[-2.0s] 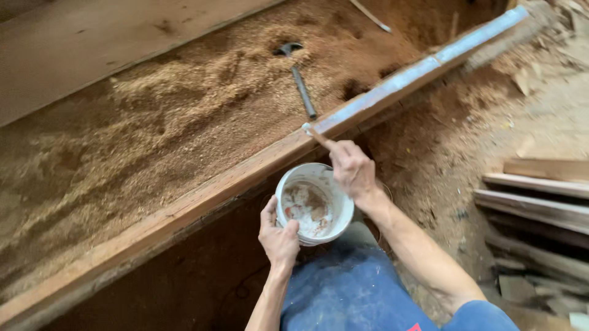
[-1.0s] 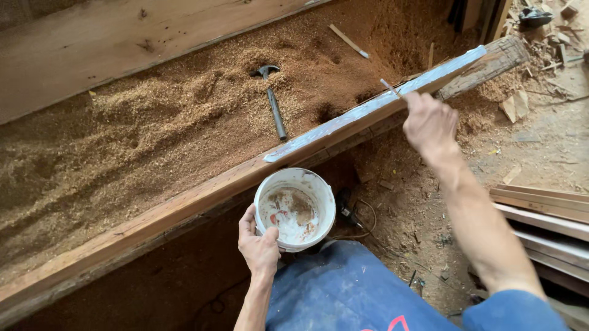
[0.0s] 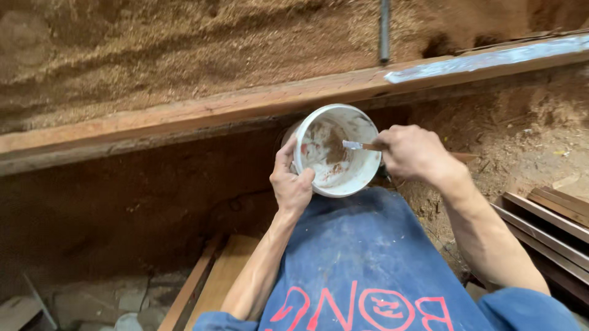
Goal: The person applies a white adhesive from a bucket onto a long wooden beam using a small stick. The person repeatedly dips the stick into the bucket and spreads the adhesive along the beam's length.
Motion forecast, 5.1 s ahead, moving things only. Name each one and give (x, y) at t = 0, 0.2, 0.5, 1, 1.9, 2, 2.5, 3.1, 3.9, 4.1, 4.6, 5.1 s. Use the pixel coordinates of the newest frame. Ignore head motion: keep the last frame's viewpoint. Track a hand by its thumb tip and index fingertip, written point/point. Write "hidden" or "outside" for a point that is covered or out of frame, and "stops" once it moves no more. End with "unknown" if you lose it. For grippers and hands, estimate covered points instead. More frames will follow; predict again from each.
white plastic bucket: (336, 151) (333, 152) (333, 155) (333, 155) (333, 155) (333, 155) (333, 156) (324, 156) (344, 161) (341, 166) (292, 176) (282, 177)
small wooden spreading stick: (368, 146) (345, 137) (376, 155) (382, 121) (436, 96) (401, 97) (422, 97) (339, 107) (422, 98) (380, 105) (357, 112) (295, 130)
left hand: (308, 167)/(294, 137) (308, 169)/(296, 138) (309, 171)/(297, 141) (308, 167)/(292, 140) (306, 167)/(292, 140) (306, 167)/(292, 140) (305, 165)/(292, 138) (303, 167)/(290, 139) (317, 176)/(302, 149) (317, 174)/(301, 151) (265, 184)/(256, 156) (258, 187)/(247, 160)
right hand: (386, 150)/(375, 144) (349, 159)/(348, 157) (329, 164)/(332, 158) (395, 135)/(392, 123) (430, 112)/(437, 98) (400, 117)/(404, 102) (425, 115)/(428, 104) (352, 123)/(350, 111) (422, 117)/(425, 106) (382, 122)/(382, 111) (358, 128)/(360, 116) (304, 150)/(303, 138)

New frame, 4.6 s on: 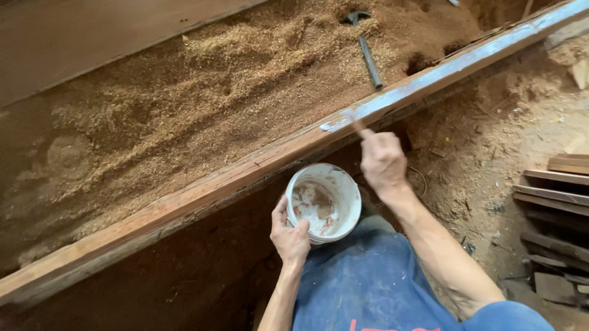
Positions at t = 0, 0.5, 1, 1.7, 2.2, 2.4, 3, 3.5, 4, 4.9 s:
small wooden spreading stick: (359, 128) (314, 160) (329, 197) (338, 159) (383, 116) (348, 130) (423, 100) (390, 85) (321, 133) (409, 110)
right hand: (365, 140)/(364, 130) (328, 174)/(324, 164) (344, 201)/(340, 197) (356, 168)/(347, 162) (385, 129)/(387, 118) (357, 145)/(354, 135) (427, 113)/(429, 104) (406, 76)/(403, 87) (335, 136)/(329, 130) (415, 122)/(405, 100)

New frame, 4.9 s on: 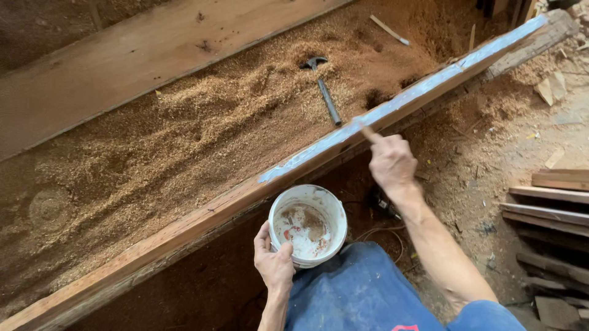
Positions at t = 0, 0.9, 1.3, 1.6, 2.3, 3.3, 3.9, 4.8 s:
white plastic bucket: (307, 225) (321, 215) (329, 212) (325, 218) (317, 220) (308, 227) (308, 221) (295, 241)
small wooden spreading stick: (369, 133) (344, 185) (328, 210) (369, 150) (336, 144) (385, 102) (307, 164) (338, 160)
left hand: (287, 244)/(268, 224) (303, 234)/(281, 216) (312, 231)/(293, 210) (304, 236)/(287, 215) (297, 238)/(278, 219) (288, 244)/(270, 225) (290, 241)/(271, 223) (274, 259)/(258, 237)
right hand: (376, 144)/(364, 125) (353, 192)/(346, 183) (339, 226)/(336, 224) (384, 160)/(378, 153) (344, 159)/(342, 149) (386, 100)/(404, 99) (321, 170)/(315, 160) (349, 172)/(341, 156)

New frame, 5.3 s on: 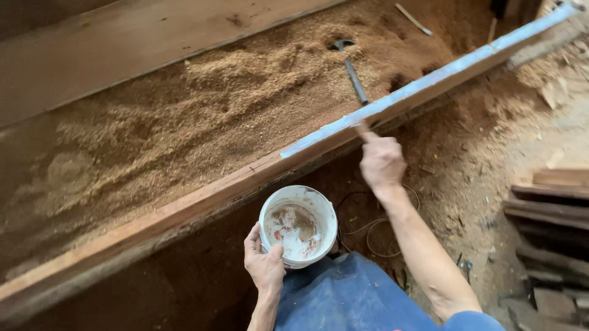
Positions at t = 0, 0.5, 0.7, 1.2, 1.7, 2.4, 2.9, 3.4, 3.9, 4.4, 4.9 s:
white plastic bucket: (298, 226) (310, 209) (313, 210) (297, 215) (282, 223) (279, 225) (276, 227) (274, 226) (278, 224) (282, 221) (290, 223)
small wooden spreading stick: (364, 131) (316, 193) (361, 199) (315, 214) (308, 157) (315, 148) (350, 131) (337, 141) (344, 108) (283, 153) (292, 155)
left hand: (277, 245)/(258, 226) (293, 233)/(275, 211) (295, 236)/(279, 213) (276, 237)/(261, 215) (260, 243)/(243, 224) (257, 244)/(241, 226) (253, 245)/(238, 226) (252, 244)/(236, 225) (257, 243)/(240, 225) (264, 240)/(248, 222) (270, 239)/(254, 221)
right hand: (367, 141)/(364, 144) (332, 207)/(330, 206) (322, 216)/(325, 214) (328, 215)/(321, 211) (317, 169)/(317, 158) (323, 162)/(321, 151) (352, 144)/(352, 131) (349, 152)/(339, 136) (353, 100)/(362, 106) (297, 158)/(288, 153) (304, 170)/(297, 157)

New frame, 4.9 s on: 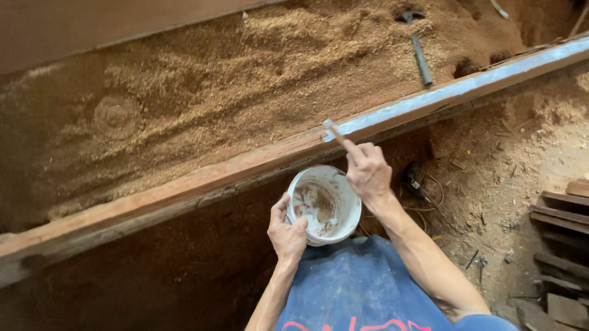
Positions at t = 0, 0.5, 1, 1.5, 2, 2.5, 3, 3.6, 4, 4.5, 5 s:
white plastic bucket: (323, 205) (323, 205) (320, 202) (326, 210) (332, 208) (337, 208) (327, 207) (337, 193) (336, 199) (330, 207) (322, 205)
small wooden spreading stick: (339, 137) (334, 156) (408, 125) (462, 96) (501, 91) (414, 116) (466, 87) (364, 169) (337, 194) (357, 194) (370, 151)
left hand: (302, 217)/(287, 196) (301, 217)/(287, 195) (297, 216)/(282, 194) (306, 229)/(285, 209) (313, 229)/(290, 209) (316, 229)/(294, 208) (309, 228)/(286, 209) (311, 216)/(295, 193) (317, 216)/(307, 190) (307, 219)/(296, 197) (299, 218)/(285, 196)
right hand: (349, 154)/(344, 141) (345, 173)/(335, 153) (406, 142)/(404, 130) (461, 115)/(461, 104) (500, 106)/(500, 94) (410, 124)/(415, 114) (471, 106)/(470, 94) (381, 177)/(372, 172) (343, 204)/(344, 203) (372, 205)/(364, 200) (379, 168)/(378, 157)

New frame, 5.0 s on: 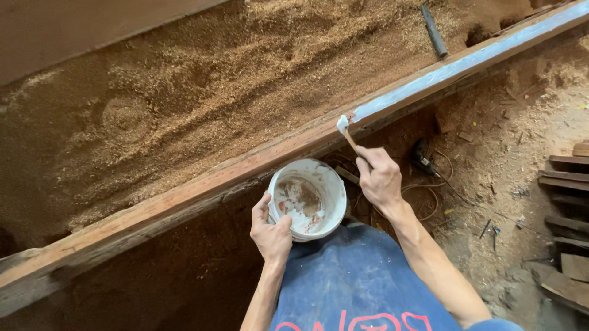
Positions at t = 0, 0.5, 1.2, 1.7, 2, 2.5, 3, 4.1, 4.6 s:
small wooden spreading stick: (351, 141) (357, 129) (333, 138) (355, 122) (331, 129) (329, 139) (349, 129) (357, 128) (306, 199)
left hand: (284, 215)/(268, 194) (281, 220)/(265, 200) (281, 222)/(264, 203) (281, 223)/(265, 205) (281, 225)/(266, 206) (283, 224)/(267, 206) (285, 223)/(268, 205) (293, 223)/(273, 206) (292, 230)/(268, 217)
right hand: (360, 157)/(358, 146) (363, 153)/(363, 142) (342, 155)/(340, 144) (358, 141)/(358, 129) (336, 148)/(336, 136) (334, 154)/(332, 142) (351, 149)/(348, 136) (376, 141)/(372, 127) (327, 195)/(320, 195)

